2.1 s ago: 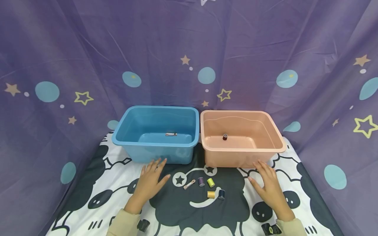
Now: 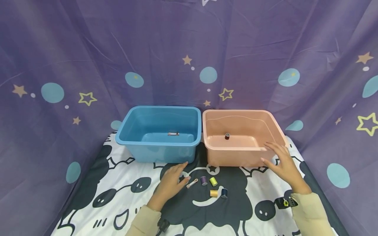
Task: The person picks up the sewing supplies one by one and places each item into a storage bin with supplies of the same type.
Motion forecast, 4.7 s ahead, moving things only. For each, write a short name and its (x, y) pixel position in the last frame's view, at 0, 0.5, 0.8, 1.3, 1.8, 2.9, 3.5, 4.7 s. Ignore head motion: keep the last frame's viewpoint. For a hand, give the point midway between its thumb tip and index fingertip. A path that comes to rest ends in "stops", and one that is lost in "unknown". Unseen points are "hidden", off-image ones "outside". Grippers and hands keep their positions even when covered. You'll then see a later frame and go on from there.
left hand: (184, 170) (190, 172) (193, 173) (197, 175) (196, 175) (198, 176) (199, 177) (200, 178)

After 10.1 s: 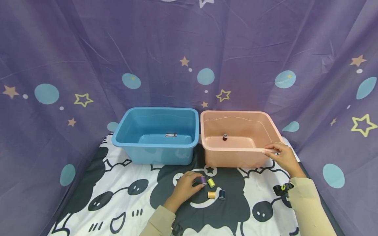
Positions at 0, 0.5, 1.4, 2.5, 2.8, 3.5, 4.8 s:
purple thread spool: (203, 180) (204, 180) (205, 178) (208, 176) (208, 175) (209, 173) (211, 167)
left hand: (199, 181) (199, 180) (201, 179) (203, 177) (204, 176) (205, 174) (206, 167)

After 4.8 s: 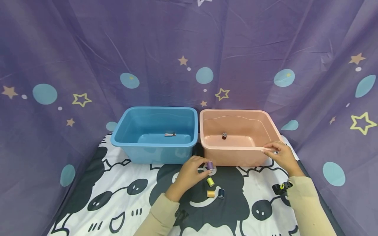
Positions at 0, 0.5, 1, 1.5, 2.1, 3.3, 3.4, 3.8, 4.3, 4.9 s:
purple thread spool: (210, 166) (212, 164) (212, 162) (212, 161) (213, 159) (213, 153) (213, 153) (212, 151) (211, 148) (210, 146)
left hand: (206, 167) (207, 165) (207, 163) (208, 161) (208, 159) (207, 154) (207, 153) (207, 152) (206, 149) (205, 146)

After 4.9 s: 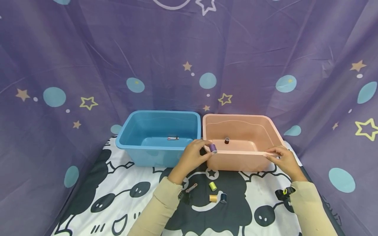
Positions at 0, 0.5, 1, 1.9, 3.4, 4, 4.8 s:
purple thread spool: (213, 149) (213, 146) (214, 144) (214, 142) (217, 138) (219, 138) (220, 136)
left hand: (208, 149) (208, 146) (209, 144) (210, 143) (213, 139) (214, 138) (216, 136)

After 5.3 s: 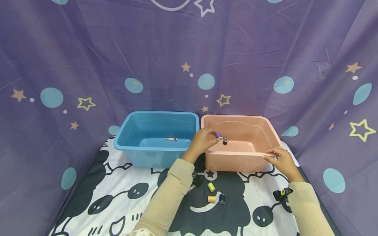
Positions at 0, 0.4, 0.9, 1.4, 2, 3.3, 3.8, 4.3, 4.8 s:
left hand: (214, 136) (214, 136) (213, 137) (213, 135) (212, 138) (211, 153) (212, 159) (211, 166) (211, 170)

